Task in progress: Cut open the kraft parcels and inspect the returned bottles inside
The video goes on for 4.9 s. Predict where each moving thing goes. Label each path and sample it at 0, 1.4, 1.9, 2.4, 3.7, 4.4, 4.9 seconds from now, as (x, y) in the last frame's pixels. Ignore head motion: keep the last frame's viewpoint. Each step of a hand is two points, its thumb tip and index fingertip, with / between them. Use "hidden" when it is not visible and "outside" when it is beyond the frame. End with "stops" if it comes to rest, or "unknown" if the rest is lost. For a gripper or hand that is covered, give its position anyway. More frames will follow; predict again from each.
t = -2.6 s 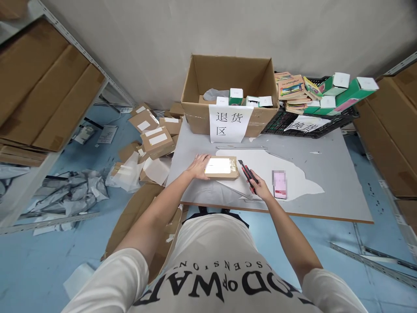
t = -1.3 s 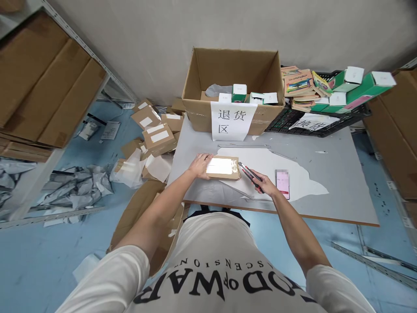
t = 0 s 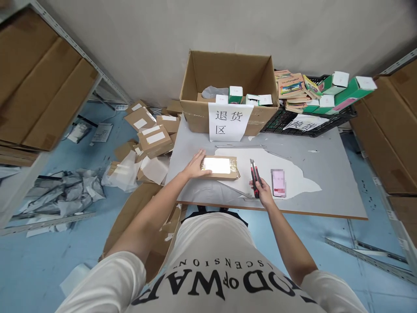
red and black utility knife: (255, 178) (234, 143) (239, 169) (237, 166) (248, 157) (246, 179) (246, 179)
left hand: (210, 171)/(205, 150) (192, 179)/(202, 178) (199, 150)/(213, 159) (199, 156)/(214, 160) (214, 175)/(214, 168) (220, 170)/(217, 154) (215, 179)/(217, 154)
right hand: (257, 181)/(255, 176) (234, 143)/(234, 144) (240, 169)/(239, 166) (238, 164)/(235, 162) (249, 160)/(247, 157) (247, 182)/(246, 173) (247, 181)/(247, 172)

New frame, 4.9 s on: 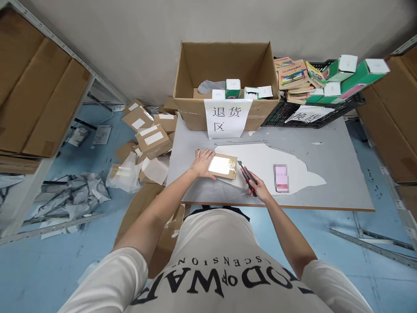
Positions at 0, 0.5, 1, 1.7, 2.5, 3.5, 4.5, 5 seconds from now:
red and black utility knife: (248, 177) (247, 176) (247, 179) (248, 187) (252, 201) (255, 171) (248, 171) (219, 182)
left hand: (216, 179)/(216, 153) (215, 178)/(215, 154) (214, 178)/(215, 154) (215, 179)/(216, 154) (214, 180)/(216, 155) (215, 182)/(211, 159) (214, 187)/(214, 173) unknown
right hand: (249, 180)/(248, 170) (249, 179)/(247, 169) (250, 184)/(247, 174) (249, 192)/(246, 181) (251, 199)/(247, 188) (255, 177)/(257, 167) (250, 176)/(256, 168) (212, 167)/(210, 155)

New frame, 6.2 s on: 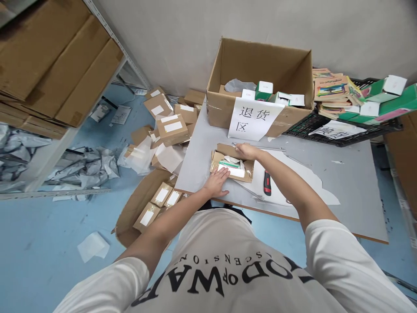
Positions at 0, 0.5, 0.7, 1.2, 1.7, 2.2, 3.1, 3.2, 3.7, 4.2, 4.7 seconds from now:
green and white bottle carton: (229, 164) (229, 164) (229, 164) (229, 164) (229, 164) (229, 164) (229, 164) (229, 164) (229, 164) (221, 167) (221, 169)
left hand: (228, 192)/(230, 172) (225, 184)/(229, 170) (216, 176)/(220, 159) (210, 169)/(220, 155) (209, 169)/(221, 154) (220, 167)/(214, 148) unknown
right hand: (235, 150)/(235, 151) (246, 149)/(248, 142) (247, 159)/(245, 150) (237, 177)/(237, 168) (234, 191)/(230, 179) (241, 173)/(253, 161) (251, 173)/(249, 163) (256, 173)/(253, 166) (260, 171)/(263, 165) (222, 166)/(218, 162) (217, 170)/(214, 162)

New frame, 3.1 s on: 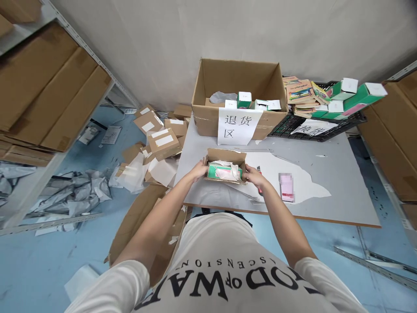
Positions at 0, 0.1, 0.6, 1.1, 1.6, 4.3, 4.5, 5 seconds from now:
small kraft parcel with white label: (225, 168) (225, 168) (225, 169) (225, 168) (226, 168) (206, 157) stops
green and white bottle carton: (224, 173) (224, 173) (224, 173) (213, 173) (213, 175) (256, 160) (249, 168) (245, 173)
right hand: (242, 176)/(240, 166) (247, 175)/(243, 169) (251, 173)/(253, 167) (214, 172)/(210, 169) (210, 176)/(206, 169) (259, 164)/(265, 158) (250, 173)/(254, 168) (244, 182)/(248, 171)

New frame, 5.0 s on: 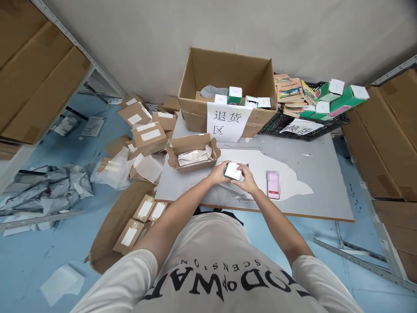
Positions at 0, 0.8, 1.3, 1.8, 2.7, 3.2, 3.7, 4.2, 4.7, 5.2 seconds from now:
green and white bottle carton: (232, 172) (229, 171) (227, 170) (232, 171) (235, 170) (235, 170) (231, 170) (232, 166) (232, 163) (230, 172)
pale blue bottle with silver lid: hidden hidden hidden hidden (232, 171) (232, 171) (234, 170) (236, 164) (239, 157) (249, 150)
left hand: (231, 182)/(232, 162) (232, 180)/(231, 166) (231, 181)/(229, 167) (233, 183)/(230, 164) (224, 171)/(227, 166) (225, 171)/(227, 164) (231, 183)/(231, 163) (231, 178)/(232, 162) (233, 175)/(230, 160) (234, 182)/(217, 154)
right hand: (231, 181)/(235, 169) (232, 180)/(226, 168) (231, 177)/(226, 167) (238, 158)/(242, 154) (242, 170)/(244, 167) (245, 173)/(243, 167) (231, 174)/(236, 170) (233, 171)/(236, 164) (239, 161)/(241, 153) (268, 139)/(271, 128)

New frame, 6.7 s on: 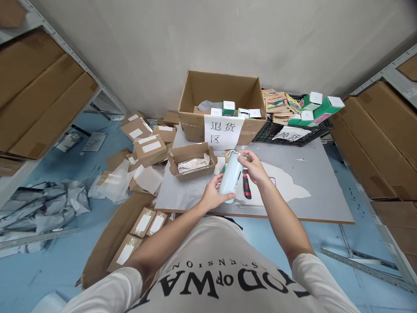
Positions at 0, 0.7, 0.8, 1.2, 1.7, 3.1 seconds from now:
pale blue bottle with silver lid: (231, 176) (228, 182) (229, 180) (231, 178) (254, 147) (238, 163)
left hand: (235, 196)/(225, 175) (220, 189)/(236, 185) (220, 186)/(233, 183) (228, 195)/(226, 185) (230, 177)/(225, 166) (222, 169)/(225, 165)
right hand: (239, 158)/(239, 154) (245, 161)/(237, 154) (245, 159)/(239, 153) (241, 159)/(242, 156) (263, 142)/(272, 131) (241, 167)/(247, 157)

